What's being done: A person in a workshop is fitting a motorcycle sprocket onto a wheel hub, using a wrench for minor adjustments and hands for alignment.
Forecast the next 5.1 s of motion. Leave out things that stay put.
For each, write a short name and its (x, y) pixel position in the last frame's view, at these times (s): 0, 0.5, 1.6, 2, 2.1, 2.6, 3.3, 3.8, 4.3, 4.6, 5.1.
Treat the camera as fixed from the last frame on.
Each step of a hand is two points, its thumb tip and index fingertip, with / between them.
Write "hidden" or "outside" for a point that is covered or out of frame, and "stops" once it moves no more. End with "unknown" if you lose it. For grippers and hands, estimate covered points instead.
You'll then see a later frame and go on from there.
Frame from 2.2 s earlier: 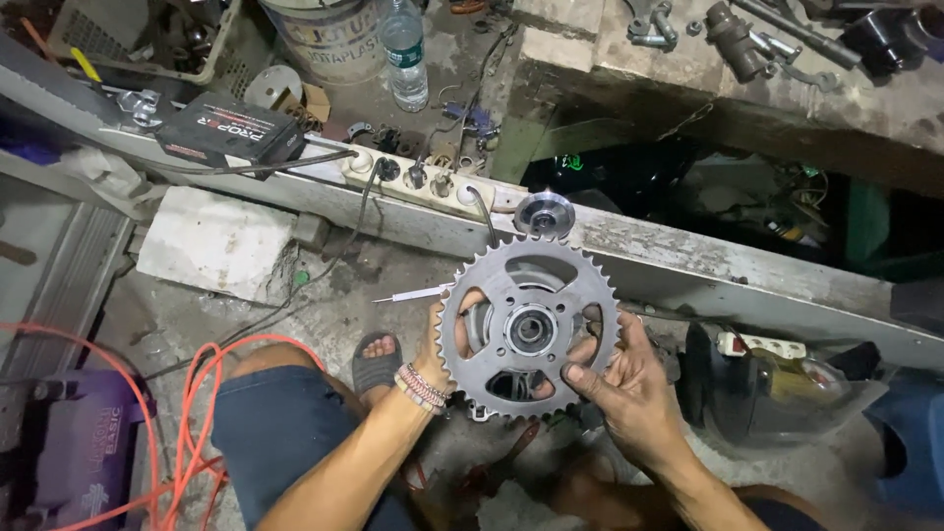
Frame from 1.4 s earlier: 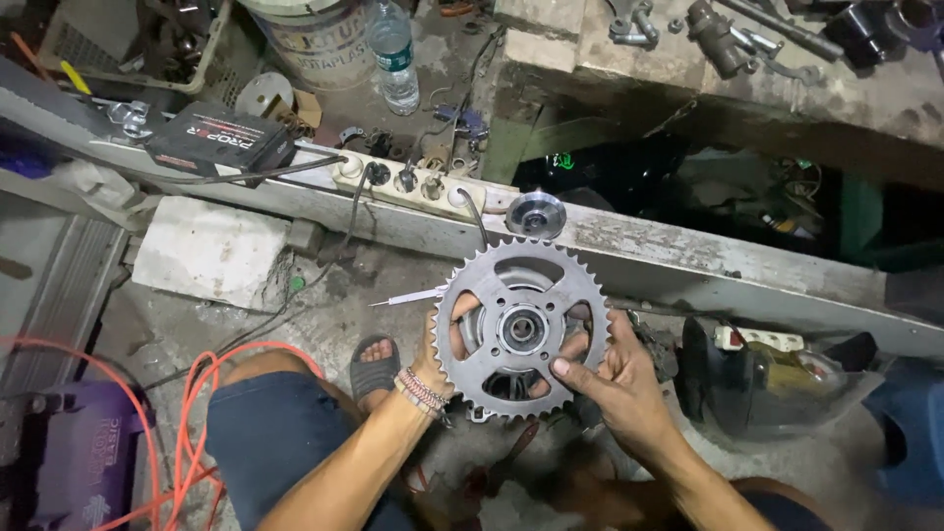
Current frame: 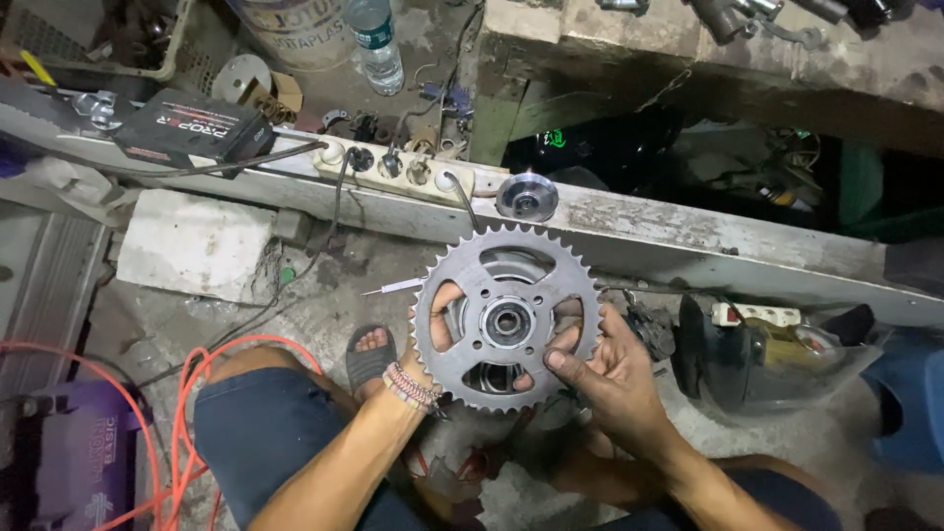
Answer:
silver toothed sprocket with hub: (506, 319) (504, 321) (512, 328) (527, 349) (535, 362) (515, 316) (513, 320) (519, 326) stops
left hand: (466, 302)/(485, 287) (433, 296)/(478, 280) (455, 278)/(452, 291) (475, 354)/(495, 297) (517, 352)/(508, 299) (485, 316)/(480, 288) (456, 300)/(463, 300) (460, 291)/(466, 293) (458, 283)/(464, 285) (433, 298)/(439, 299) (431, 300)/(437, 300)
right hand: (551, 355)/(558, 310) (546, 358)/(553, 344) (568, 351)/(574, 291) (590, 311)/(592, 272) (579, 310)/(585, 270) (550, 335)/(579, 280) (583, 317)/(591, 296) (594, 322)/(599, 302) stops

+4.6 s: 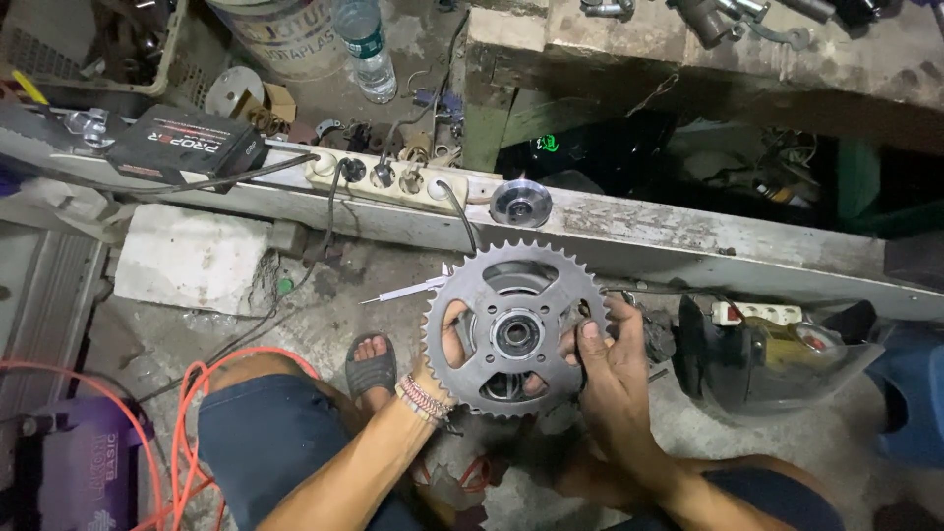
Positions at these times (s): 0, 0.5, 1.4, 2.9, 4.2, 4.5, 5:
silver toothed sprocket with hub: (515, 329) (517, 326) (515, 328) (513, 322) (473, 295) (476, 281) (497, 297)
left hand: (429, 304)/(436, 304) (427, 305)/(434, 305) (427, 295)/(435, 295) (422, 279)/(436, 281) (416, 234)/(456, 241) (367, 237)/(416, 242) (408, 245)/(462, 240)
right hand: (590, 327)/(594, 302) (593, 327)/(598, 302) (592, 329)/(601, 302) (554, 353)/(586, 299) (612, 237)/(601, 204) (616, 217)/(596, 200) (514, 296)/(570, 239)

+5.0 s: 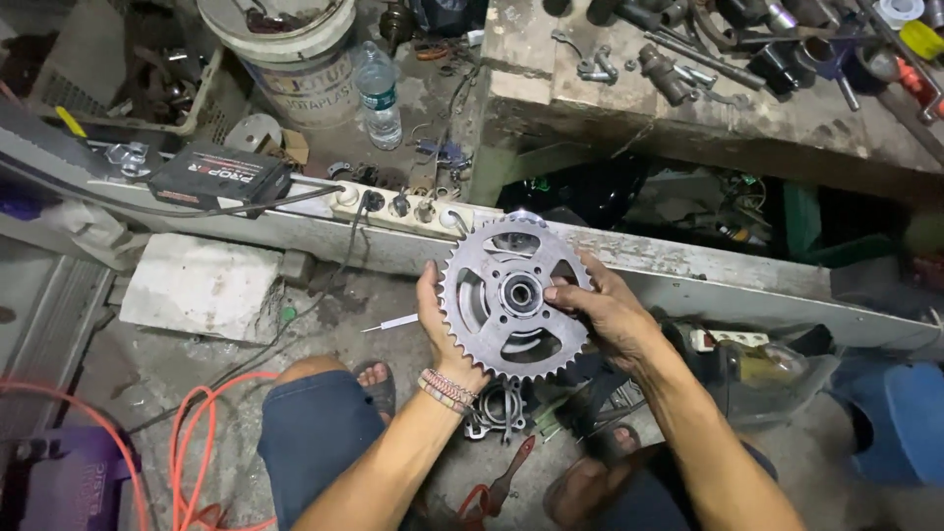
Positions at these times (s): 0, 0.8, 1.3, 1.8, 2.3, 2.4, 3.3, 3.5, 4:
silver toothed sprocket with hub: (518, 295) (553, 318) (551, 316) (547, 314) (546, 306) (529, 289) (456, 225) (478, 227) (507, 254)
short silver bolt: (605, 63) (605, 63) (605, 63) (605, 63) (605, 63) (605, 63) hidden hidden (675, 174)
left hand: (446, 247)/(489, 245) (544, 320)/(520, 316) (562, 319)/(516, 322) (541, 324)/(513, 320) (537, 314)/(517, 305) (519, 293)/(503, 286) (444, 244)/(428, 236) (458, 250)/(436, 252) (486, 274)/(476, 254)
right hand: (534, 291)/(574, 252) (575, 313)/(608, 245) (577, 312)/(609, 247) (570, 311)/(588, 244) (613, 257)/(599, 238) (631, 241)/(633, 231) (615, 70)/(624, 64) (627, 63)/(628, 59) (700, 179)/(687, 170)

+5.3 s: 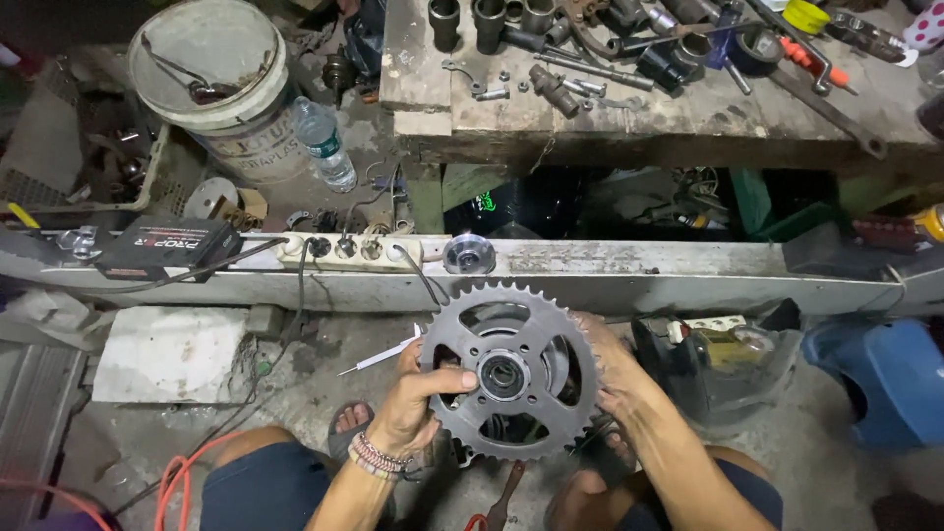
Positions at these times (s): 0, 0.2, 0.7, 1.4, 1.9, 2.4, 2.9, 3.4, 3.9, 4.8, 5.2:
silver toothed sprocket with hub: (507, 372) (507, 377) (497, 365) (498, 359) (502, 360) (498, 361) (509, 361) (498, 367) (498, 374) (500, 444) (530, 438)
left hand: (478, 381)/(489, 341) (476, 387)/(485, 347) (470, 370)/(475, 337) (470, 362)/(465, 343) (478, 366)/(470, 326) (471, 363)/(457, 337) (487, 364)/(445, 336) (477, 371)/(462, 332) (476, 378)/(451, 323) (480, 447)/(487, 390) (507, 445)/(508, 372)
right hand: (565, 329)/(546, 327) (563, 337)/(543, 336) (556, 305)/(555, 335) (532, 329)/(518, 326) (533, 330)/(510, 323) (538, 328)/(513, 327) (562, 318)/(539, 337) (598, 316)/(513, 327) (533, 371)/(514, 336) (515, 425)/(489, 407) (536, 406)/(516, 404)

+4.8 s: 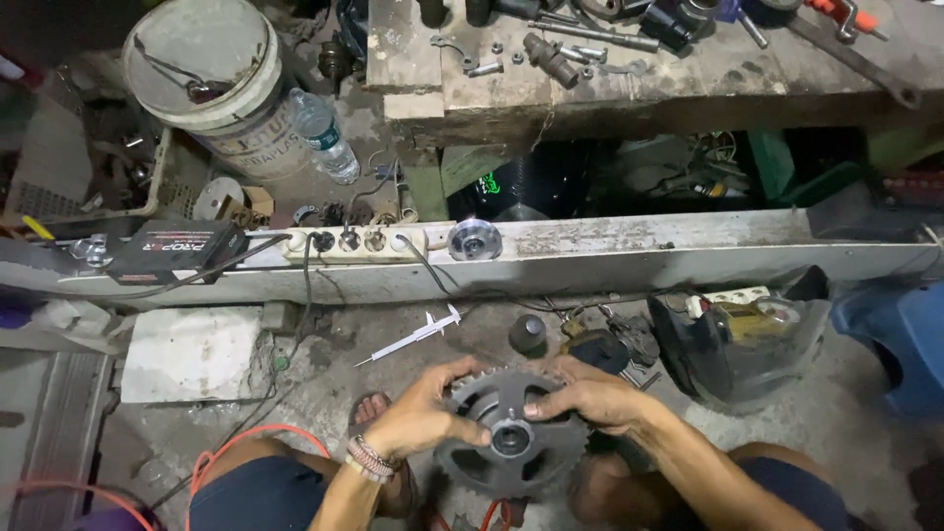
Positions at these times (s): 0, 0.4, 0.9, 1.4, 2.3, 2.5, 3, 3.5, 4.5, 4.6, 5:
silver toothed sprocket with hub: (510, 434) (540, 427) (540, 431) (547, 434) (486, 294) (455, 267) (430, 279) (458, 278) (457, 295) (466, 294) (477, 285)
small curved metal locking plate: (453, 47) (453, 47) (453, 47) (453, 47) (453, 47) (453, 47) hidden hidden (465, 308) (469, 300) (485, 285)
left hand: (491, 438)/(496, 379) (517, 435)/(516, 360) (516, 435)/(495, 367) (523, 424)/(514, 386) (443, 302)/(439, 272) (410, 266)/(413, 265) (394, 265)/(403, 279) (414, 268)/(415, 278) (422, 273)/(426, 284) (427, 275)/(431, 282) (439, 262)/(443, 275)
right hand: (524, 414)/(499, 397) (544, 394)/(526, 392) (544, 395)/(528, 390) (540, 398)/(541, 401) (551, 190)/(551, 188) (483, 61)/(483, 48) (510, 46)/(510, 50) (500, 54)/(506, 40) (487, 299)/(487, 277) (497, 297)/(494, 278) (512, 288)/(509, 264)

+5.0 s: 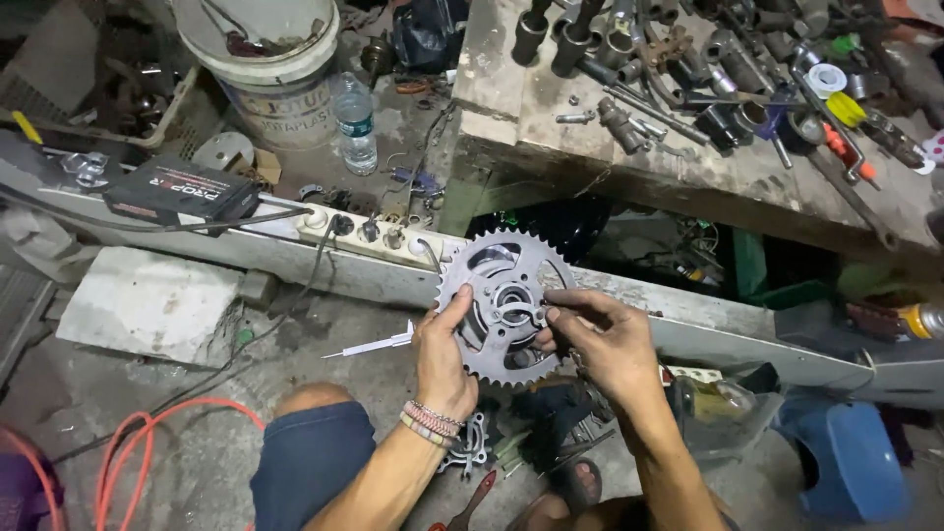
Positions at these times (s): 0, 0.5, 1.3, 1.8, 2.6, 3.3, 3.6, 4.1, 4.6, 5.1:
small curved metal locking plate: (516, 308) (514, 324) (497, 331) (503, 334) (505, 336) (518, 338) (519, 338) hidden hidden hidden
left hand: (479, 276)/(474, 289) (460, 288)/(466, 283) (464, 288)/(471, 292) (462, 287)/(471, 283) (467, 290)/(474, 290) (468, 313)/(475, 296) (472, 291)/(469, 303) (472, 297)/(481, 302) (488, 302)/(490, 288) (508, 298)/(498, 296)
right hand: (538, 318)/(538, 295) (541, 324)/(549, 315) (499, 353)/(497, 340) (516, 341)/(520, 324) (498, 353)/(522, 325) (543, 318)/(547, 310) (572, 294)/(573, 295) (504, 344)/(516, 322) (492, 340)/(509, 325) (500, 326)/(514, 285)

